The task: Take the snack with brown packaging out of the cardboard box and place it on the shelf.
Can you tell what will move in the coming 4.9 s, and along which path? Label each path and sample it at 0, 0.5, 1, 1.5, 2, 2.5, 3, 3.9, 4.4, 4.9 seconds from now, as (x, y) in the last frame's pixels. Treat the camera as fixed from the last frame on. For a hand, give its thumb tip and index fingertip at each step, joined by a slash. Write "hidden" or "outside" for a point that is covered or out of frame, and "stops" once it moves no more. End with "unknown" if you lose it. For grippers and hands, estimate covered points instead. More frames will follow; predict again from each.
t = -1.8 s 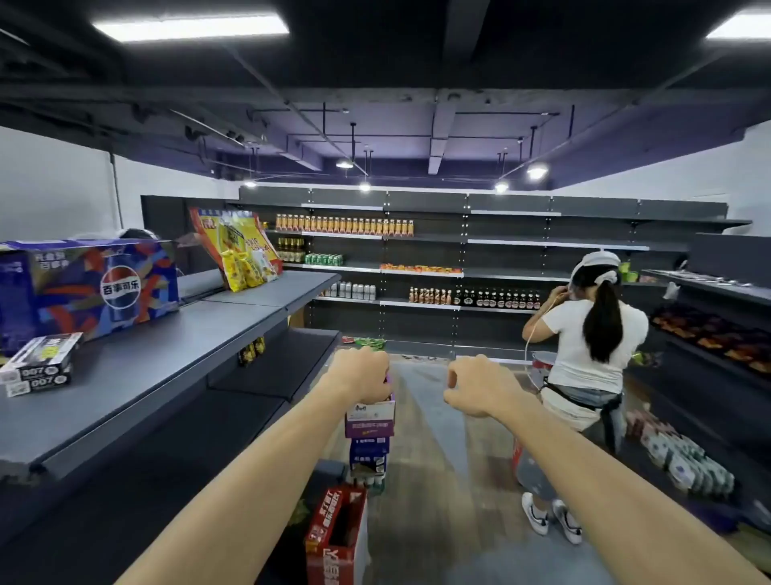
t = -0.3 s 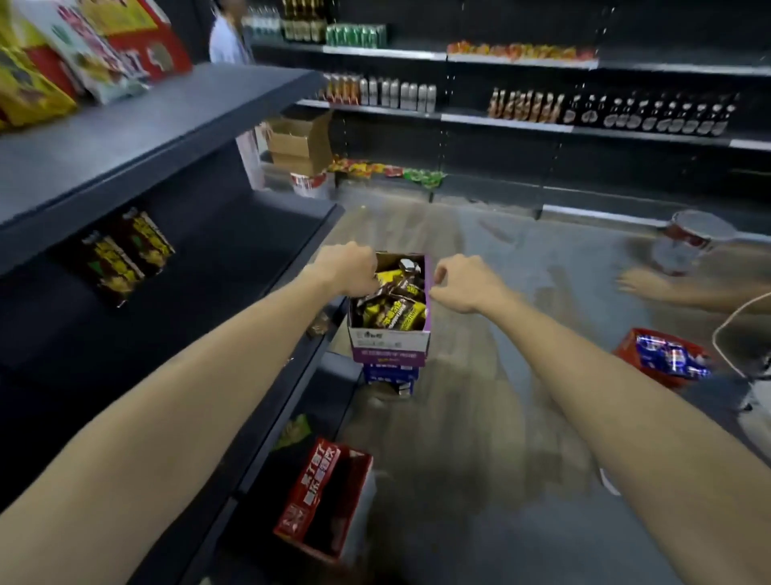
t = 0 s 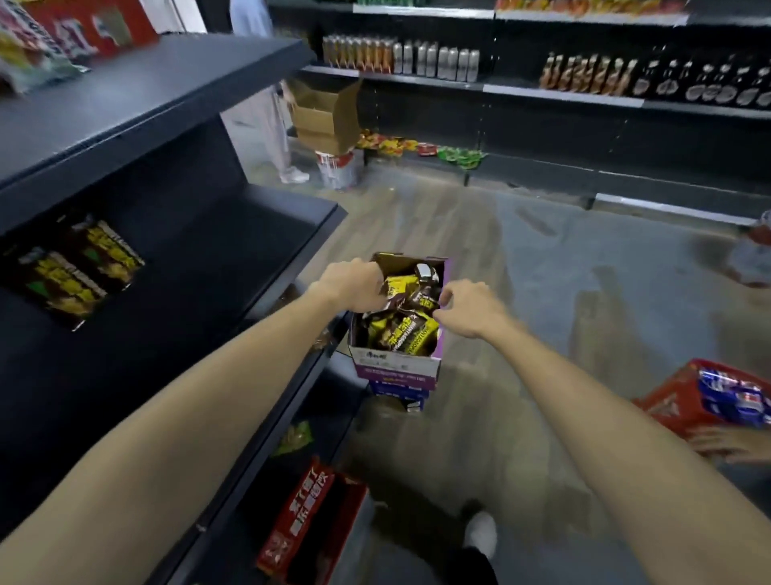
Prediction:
brown snack bag: hidden (378, 290) (378, 290) (379, 287) (376, 291) (380, 278) (391, 298) (385, 289) (379, 241) (261, 243)
brown snack bag: (422, 302) (422, 302) (422, 302) (422, 302) (410, 299) (405, 261) (409, 285) (410, 273) (407, 223) (302, 213)
left hand: (382, 297)/(372, 296) (402, 279)/(393, 280) (393, 279)/(386, 282) (388, 285)/(378, 273) (383, 289)/(375, 279) (377, 258)/(375, 254) (386, 284)/(381, 281) (398, 283)/(377, 275) (395, 239)/(372, 225) (285, 241)/(244, 214)
right hand: (435, 313)/(441, 309) (443, 280)/(445, 274) (426, 279)/(428, 274) (430, 291)/(430, 291) (425, 305)/(416, 293) (409, 264)/(411, 259) (411, 284)/(411, 269) (410, 283)/(411, 260) (406, 235)/(408, 210) (307, 234)/(303, 192)

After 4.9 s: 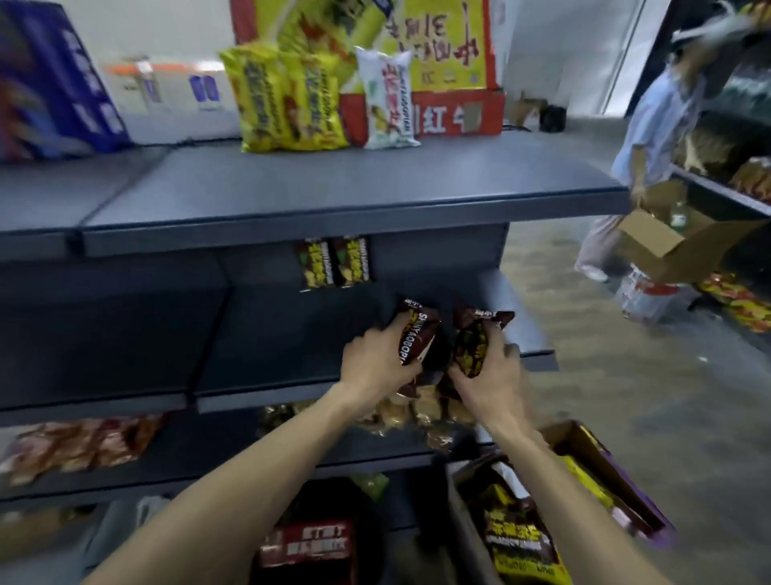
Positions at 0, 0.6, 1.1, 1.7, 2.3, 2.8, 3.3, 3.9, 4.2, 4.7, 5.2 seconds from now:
brown snack bag: (414, 338) (306, 285) (304, 260) (318, 269) (318, 267) (317, 270) (310, 273) (310, 273) (310, 273) hidden hidden
brown snack bag: (473, 341) (354, 280) (350, 252) (351, 251) (352, 261) (351, 263) (350, 267) (350, 267) (350, 267) hidden hidden
brown snack bag: (512, 531) (512, 531) (512, 531) (512, 531) (512, 531) (512, 531) (512, 531) (512, 531) (512, 531) (512, 531) (529, 530)
brown snack bag: (597, 534) (597, 534) (597, 534) (597, 534) (597, 534) (597, 534) (597, 534) (597, 534) (597, 534) (597, 534) (591, 553)
left hand: (420, 359)/(411, 309) (311, 299)/(289, 262) (314, 269)/(287, 236) (332, 285)/(305, 249) (329, 291)/(304, 248) (324, 296)/(309, 253) (331, 324)/(330, 308) (492, 432)/(488, 422) (533, 474)/(526, 463) (510, 551)/(520, 508) (501, 543)/(524, 513)
right hand: (450, 367)/(487, 326) (338, 301)/(363, 254) (342, 272)/(357, 233) (332, 273)/(351, 235) (338, 288)/(352, 246) (339, 293)/(354, 252) (394, 335)/(402, 300) (555, 471)/(568, 448) (611, 512)/(626, 492) (611, 558)/(627, 548) (615, 526)/(627, 497)

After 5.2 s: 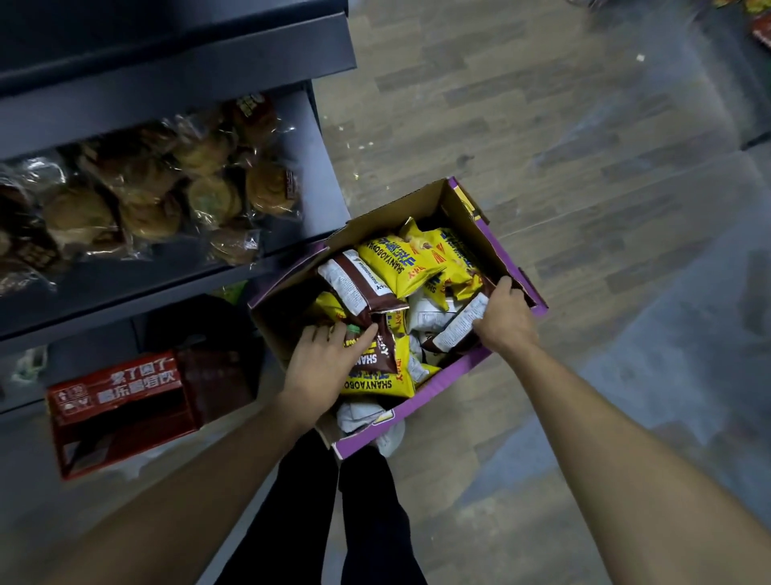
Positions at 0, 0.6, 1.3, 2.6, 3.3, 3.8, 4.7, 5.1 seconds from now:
brown snack bag: (371, 347) (359, 295) (389, 303) (358, 262) (371, 282) (369, 272) (375, 284) (380, 263)
brown snack bag: (461, 323) (461, 240) (447, 277) (434, 285) (430, 279) (437, 268) (432, 277) (453, 236)
left hand: (330, 374)/(365, 331) (339, 333)/(348, 261) (385, 323)/(379, 275) (351, 291)/(337, 233) (373, 296)/(360, 245) (371, 289)/(356, 237) (381, 317)/(366, 265) (409, 305)/(360, 264)
right hand: (480, 321)/(504, 282) (457, 249)/(483, 221) (428, 292)/(460, 264) (424, 309)/(444, 266) (401, 307)/(443, 258) (422, 302)/(457, 250) (422, 312)/(451, 256) (441, 312)/(508, 207)

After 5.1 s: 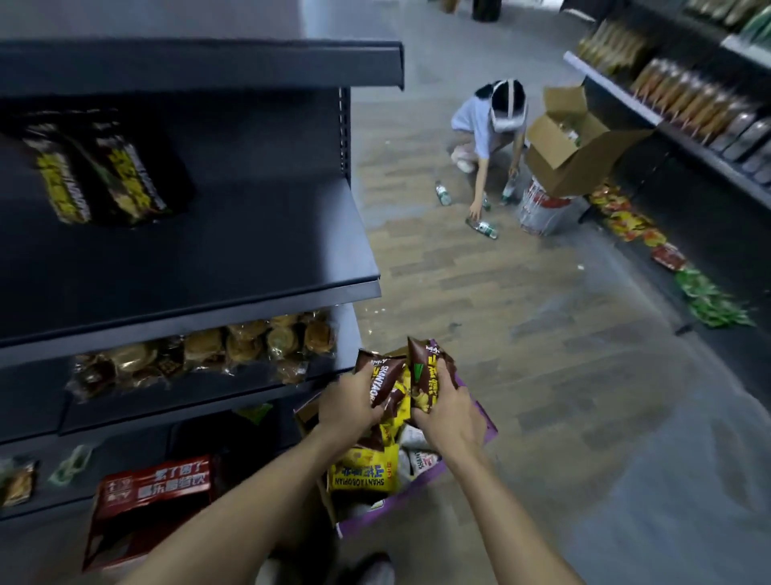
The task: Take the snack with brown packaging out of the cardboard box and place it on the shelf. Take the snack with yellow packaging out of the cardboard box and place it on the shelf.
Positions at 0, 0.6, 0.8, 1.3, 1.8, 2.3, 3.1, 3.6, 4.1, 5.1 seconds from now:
brown snack bag: (383, 380) (77, 367) outside outside outside (23, 188) outside (5, 189) outside (10, 227)
brown snack bag: (428, 374) (167, 352) (21, 343) (28, 231) (94, 175) (101, 180) (76, 167) (89, 183) (67, 189) (93, 213)
left hand: (395, 399)/(374, 378) (144, 375)/(110, 323) outside outside (54, 207)/(1, 157) (92, 219)/(32, 169) (68, 224)/outside (90, 233)/(14, 166) (72, 263)/(17, 188) (308, 401)/(307, 383)
right hand: (411, 405)/(444, 356) (176, 388)/(220, 300) (51, 380)/(95, 283) (58, 279)/(91, 201) (118, 216)/(118, 149) (114, 229)/(126, 161) (103, 218)/(99, 143) (110, 230)/(111, 158) (97, 233)/(97, 162) (377, 428)/(397, 406)

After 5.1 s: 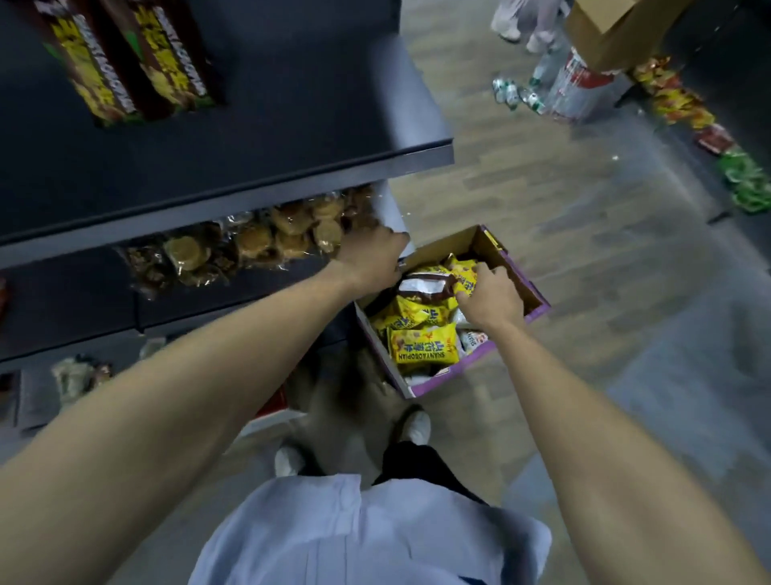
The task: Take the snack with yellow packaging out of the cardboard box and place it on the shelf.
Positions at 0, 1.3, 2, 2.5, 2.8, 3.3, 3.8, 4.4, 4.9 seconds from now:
yellow snack bag: (388, 318) (414, 302) (406, 304) (430, 288) (443, 270) (444, 279) (443, 278) (442, 227) (199, 161)
yellow snack bag: (424, 345) (429, 344) (477, 290) (480, 286) (487, 287) (486, 288) (487, 285) (486, 239) (293, 153)
left hand: (400, 264)/(395, 250) (402, 317)/(408, 298) (398, 327)/(403, 295) (433, 306)/(424, 275) (441, 285)/(435, 256) (443, 292)/(440, 261) (439, 302)/(435, 261) (443, 254)/(426, 209) (228, 206)/(156, 112)
right hand: (459, 292)/(476, 273) (415, 327)/(455, 336) (465, 299)/(480, 268) (472, 305)/(487, 266) (473, 307)/(496, 270) (473, 294)/(494, 270) (478, 296)/(497, 267) (472, 258)/(500, 219) (255, 195)/(295, 110)

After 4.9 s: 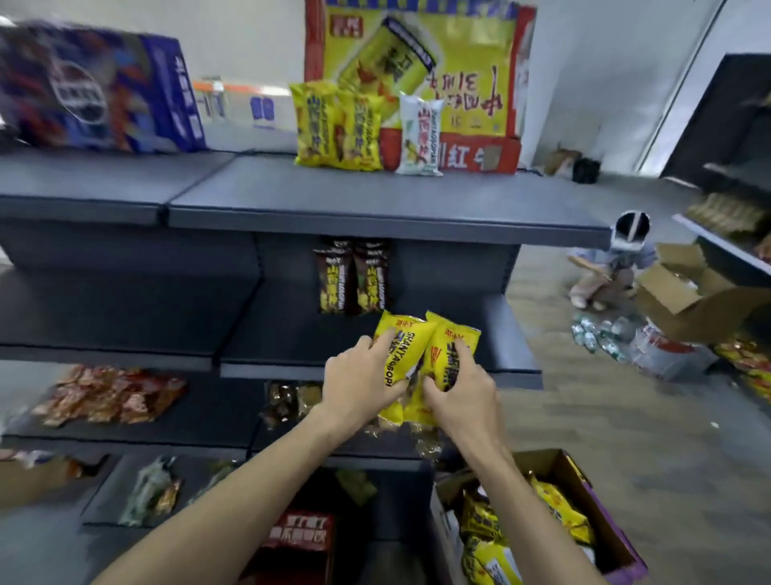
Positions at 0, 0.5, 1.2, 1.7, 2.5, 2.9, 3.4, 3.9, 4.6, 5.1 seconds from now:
yellow snack bag: (404, 350) (321, 155) (317, 102) (318, 125) (318, 126) (313, 120) (310, 118) (310, 118) hidden hidden
yellow snack bag: (447, 356) (373, 155) (367, 106) (360, 124) (360, 123) (357, 123) (360, 125) (360, 125) hidden hidden
left hand: (409, 376)/(393, 324) (325, 173)/(291, 97) (333, 110)/(305, 58) (330, 140)/(308, 87) (324, 146)/(299, 88) (315, 149)/(298, 97) (342, 147)/(332, 108) (487, 170)/(478, 145) (556, 413)/(546, 404) (503, 494)/(507, 484)
right hand: (425, 374)/(457, 336) (342, 162)/(385, 106) (354, 107)/(381, 68) (342, 131)/(370, 94) (339, 136)/(368, 91) (344, 146)/(368, 103) (367, 152)/(387, 115) (513, 188)/(531, 160) (582, 410)/(595, 398) (558, 519)/(570, 516)

